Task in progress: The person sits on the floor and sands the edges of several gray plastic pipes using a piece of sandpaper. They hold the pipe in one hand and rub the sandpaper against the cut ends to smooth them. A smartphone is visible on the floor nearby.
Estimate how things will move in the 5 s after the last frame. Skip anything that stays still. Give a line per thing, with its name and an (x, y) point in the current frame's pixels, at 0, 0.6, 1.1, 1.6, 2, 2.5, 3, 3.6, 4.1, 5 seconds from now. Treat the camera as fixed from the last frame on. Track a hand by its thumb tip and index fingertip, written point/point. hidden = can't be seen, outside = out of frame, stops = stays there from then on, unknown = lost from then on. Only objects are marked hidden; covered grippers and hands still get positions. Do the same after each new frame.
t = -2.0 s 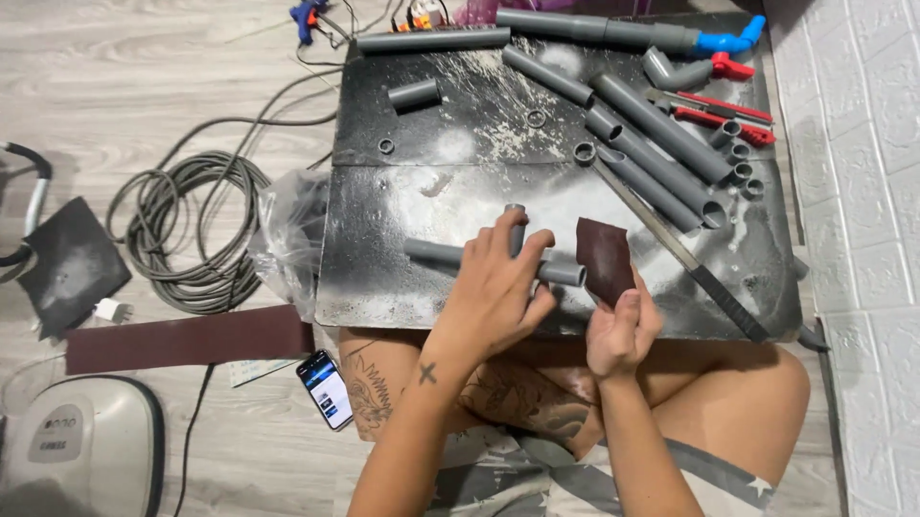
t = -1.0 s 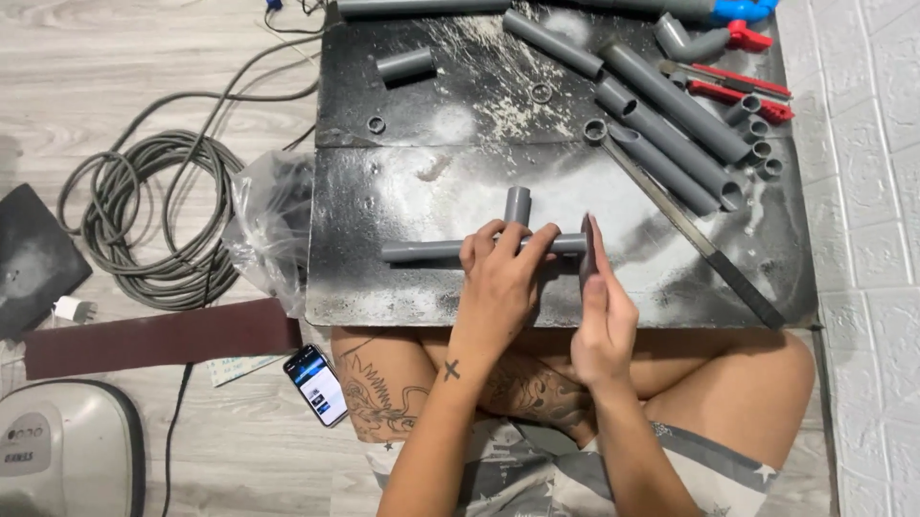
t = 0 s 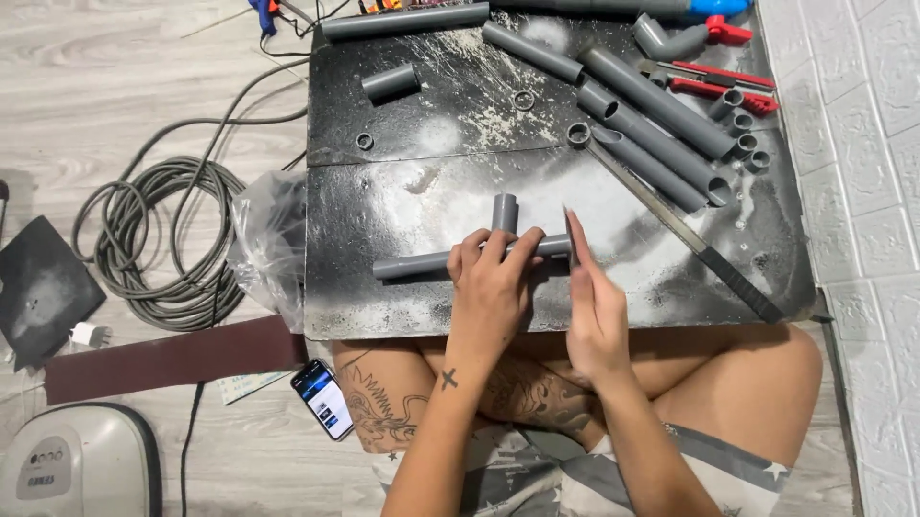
right hand: (589, 270)/(571, 220) (580, 245)/(567, 192) (582, 258)/(565, 202) (581, 273)/(568, 220) (588, 275)/(567, 217) (581, 260)/(564, 218) (592, 270)/(565, 227) (597, 270)/(563, 235) (583, 261)/(559, 218) (570, 276)/(558, 225)

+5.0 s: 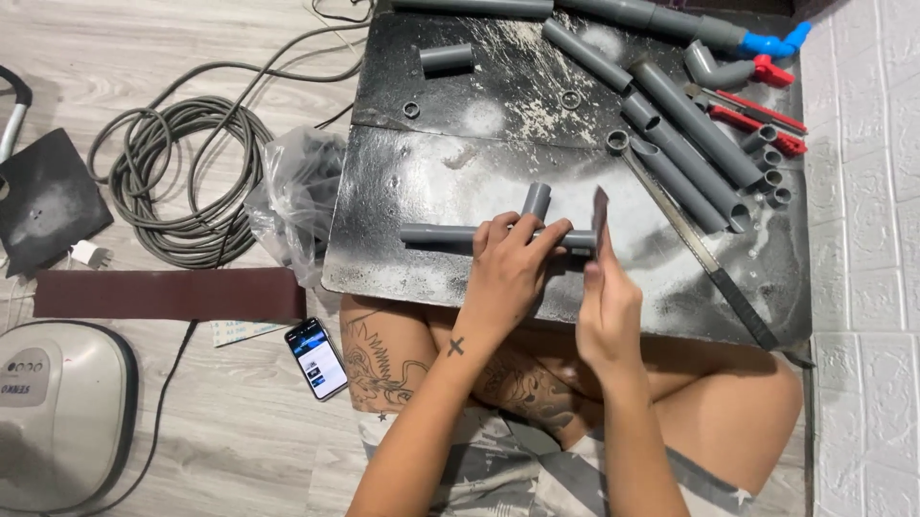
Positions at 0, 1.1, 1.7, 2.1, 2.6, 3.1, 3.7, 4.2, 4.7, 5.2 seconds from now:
small maroon sandpaper piece: (599, 227) (596, 226) (599, 230) (601, 236) (596, 222) (600, 226) (603, 213) (607, 223) (603, 225) (651, 243)
right hand: (599, 262)/(592, 214) (598, 254)/(588, 215) (603, 267)/(592, 235) (598, 268)/(597, 213) (601, 250)/(595, 214) (597, 267)/(598, 211) (598, 261)/(600, 208) (607, 268)/(600, 224) (601, 268)/(593, 226) (647, 278)/(646, 247)

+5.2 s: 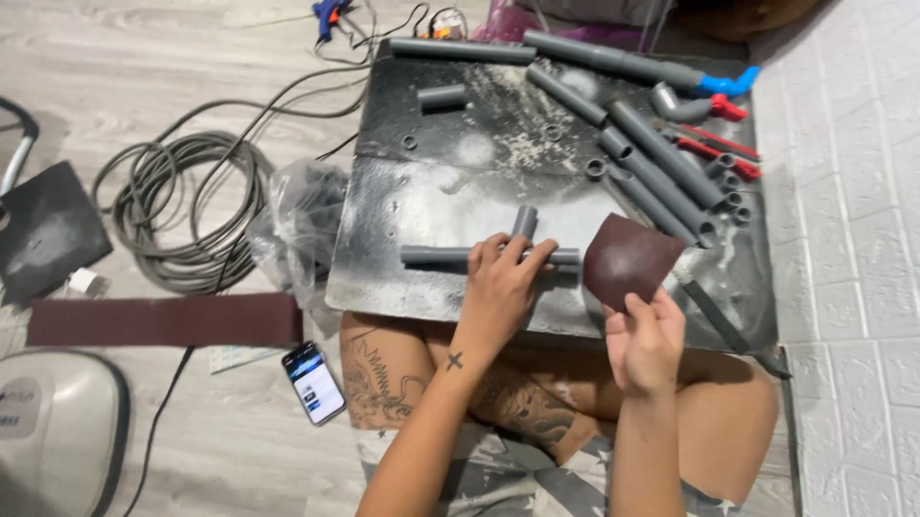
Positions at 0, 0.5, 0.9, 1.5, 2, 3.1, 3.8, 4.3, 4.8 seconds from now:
gray plastic pipe: (490, 257) (495, 269) (509, 316) (518, 287) (541, 275) (512, 284) (515, 297) (513, 293) (509, 292)
small maroon sandpaper piece: (631, 263) (673, 281) (651, 280) (635, 271) (628, 271) (616, 291) (614, 287) (604, 285) (601, 280)
left hand: (553, 267)/(557, 244) (536, 281)/(560, 258) (554, 325)/(581, 303) (535, 277)/(547, 247) (550, 272)/(556, 251) (585, 278)/(580, 258) (586, 293)/(584, 263) (575, 293)/(583, 267) (575, 284)/(580, 263)
right hand: (629, 295)/(627, 267) (683, 324)/(674, 283) (663, 318)/(650, 282) (646, 306)/(631, 278) (639, 304)/(625, 275) (605, 342)/(601, 360) (603, 338)/(593, 344) (594, 338)/(580, 335) (593, 331)/(585, 341)

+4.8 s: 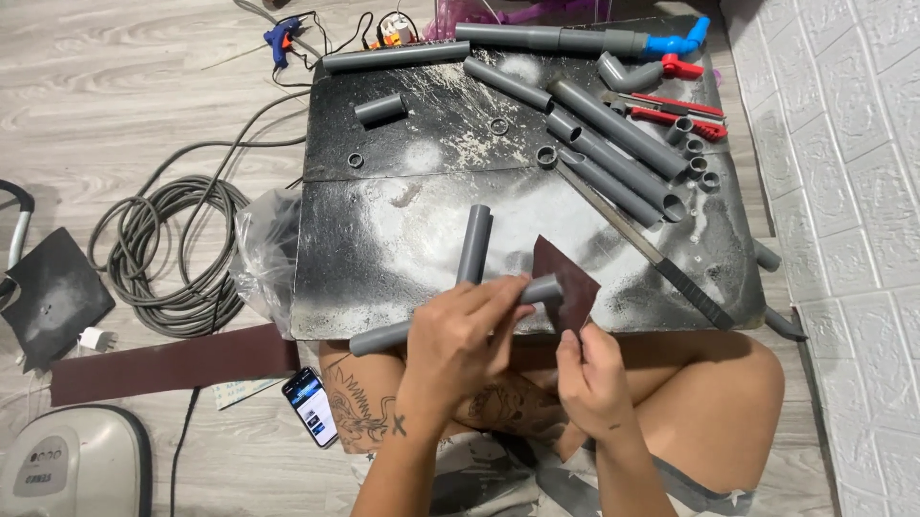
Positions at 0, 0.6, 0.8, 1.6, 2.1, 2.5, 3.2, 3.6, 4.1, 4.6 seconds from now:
gray plastic pipe: (456, 316) (470, 326) (468, 327) (422, 297) (442, 263) (460, 269) (459, 272) stops
small maroon sandpaper piece: (566, 284) (558, 276) (552, 280) (551, 288) (555, 289) (558, 278) (543, 250) (543, 249) (539, 266) (540, 247)
left hand: (525, 297)/(526, 275) (532, 315)/(538, 288) (529, 312)/(537, 293) (475, 261)/(467, 229) (459, 258)/(435, 220) (474, 266)/(461, 229) (523, 273)/(520, 241) (525, 282)/(522, 254) (519, 275)/(513, 247) (519, 274)/(511, 248)
right hand: (565, 339)/(557, 350) (568, 340)/(568, 271) (568, 337)/(564, 267) (567, 337)/(570, 260) (567, 329)/(563, 273) (568, 324)/(558, 280) (547, 300)/(546, 230) (548, 301)/(549, 231) (539, 319)/(543, 247) (546, 295)/(540, 230)

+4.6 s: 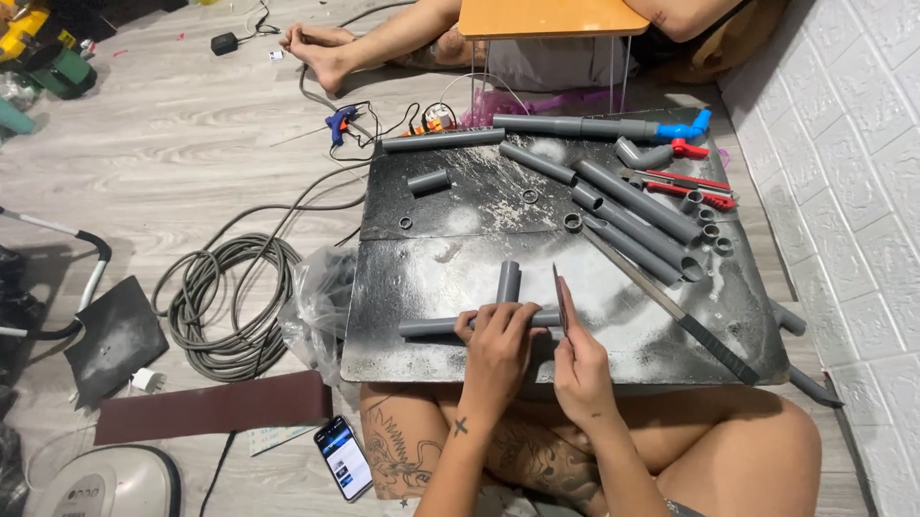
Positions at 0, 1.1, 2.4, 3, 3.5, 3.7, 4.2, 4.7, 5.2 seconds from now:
right hand: (565, 349)/(561, 287) (562, 358)/(557, 297) (558, 345)/(550, 286) (561, 351)/(555, 286) (562, 366)/(559, 294) (563, 355)/(569, 293) (556, 357)/(545, 325) (552, 352)/(554, 312) (559, 345)/(550, 287)

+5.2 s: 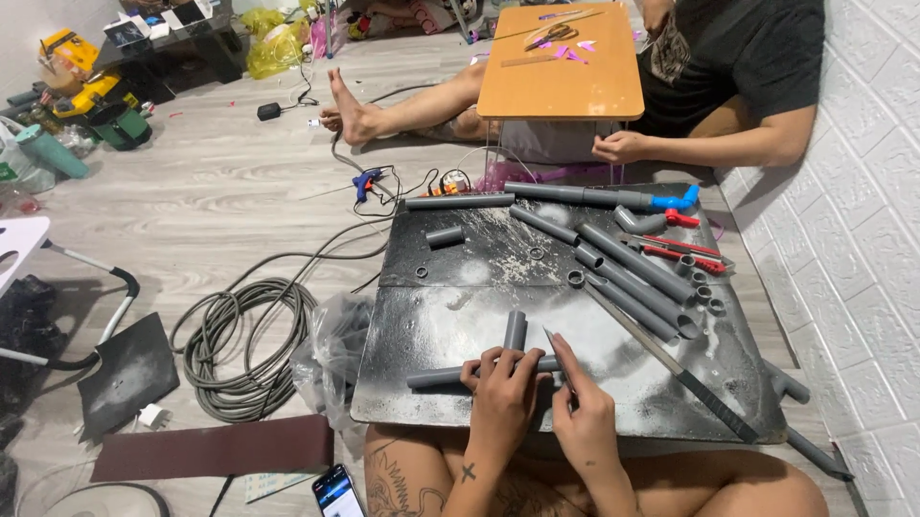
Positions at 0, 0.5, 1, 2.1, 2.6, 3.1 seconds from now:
gray plastic pipe: (484, 372) (476, 382) (476, 381) (479, 373) (474, 378) (497, 397)
small maroon sandpaper piece: (561, 362) (547, 379) (550, 373) (564, 368) (565, 380) (581, 380)
left hand: (544, 377)/(539, 351) (538, 378)/(534, 350) (538, 382)/(534, 356) (548, 373)/(547, 351) (546, 375)/(541, 352) (566, 404)/(570, 378)
right hand: (565, 395)/(559, 338) (556, 420)/(553, 352) (557, 414)/(556, 348) (566, 419)/(570, 353) (567, 429)/(568, 355) (586, 400)/(581, 355)

